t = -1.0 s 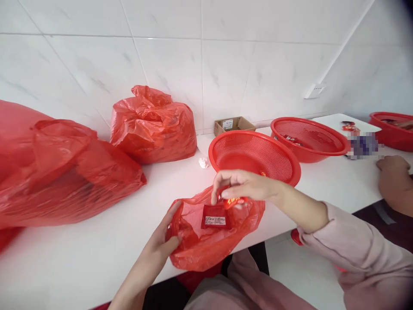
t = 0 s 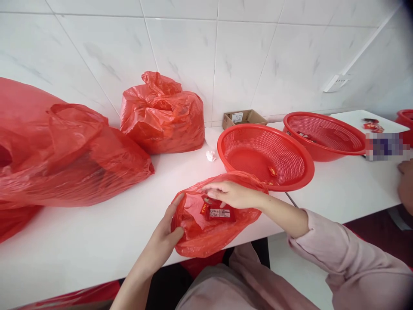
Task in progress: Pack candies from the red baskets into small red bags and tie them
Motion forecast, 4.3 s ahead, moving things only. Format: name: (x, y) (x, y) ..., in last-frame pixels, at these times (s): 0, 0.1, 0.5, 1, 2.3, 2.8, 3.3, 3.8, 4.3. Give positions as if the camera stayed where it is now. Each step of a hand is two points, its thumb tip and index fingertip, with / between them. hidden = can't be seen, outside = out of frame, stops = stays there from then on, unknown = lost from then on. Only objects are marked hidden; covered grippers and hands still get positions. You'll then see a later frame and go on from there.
small red plastic bag: (216, 219) (216, 219) (218, 218) (215, 217) (216, 216) (216, 215) (209, 214) (218, 213) (200, 211)
red and gold wrapped candy: (272, 172) (272, 172) (267, 168) (262, 164) (206, 222) (206, 222) (206, 222) hidden hidden
red and gold wrapped candy: hidden hidden hidden (265, 182) hidden (258, 157) hidden hidden hidden
left hand: (182, 226)/(182, 194) (183, 226)/(182, 195) (186, 227)/(187, 196) (187, 220)/(185, 197) (177, 223)/(180, 216) (174, 225)/(178, 214) (187, 230)/(183, 234) (157, 210)/(169, 208) (89, 186)/(123, 168)
right hand: (208, 193)/(200, 191) (216, 181)/(206, 180) (266, 184)/(262, 171) (263, 172)/(268, 170) (262, 181)/(260, 174) (254, 155)/(248, 159) (237, 195)/(226, 192) (263, 195)/(270, 201) (261, 157)/(249, 161)

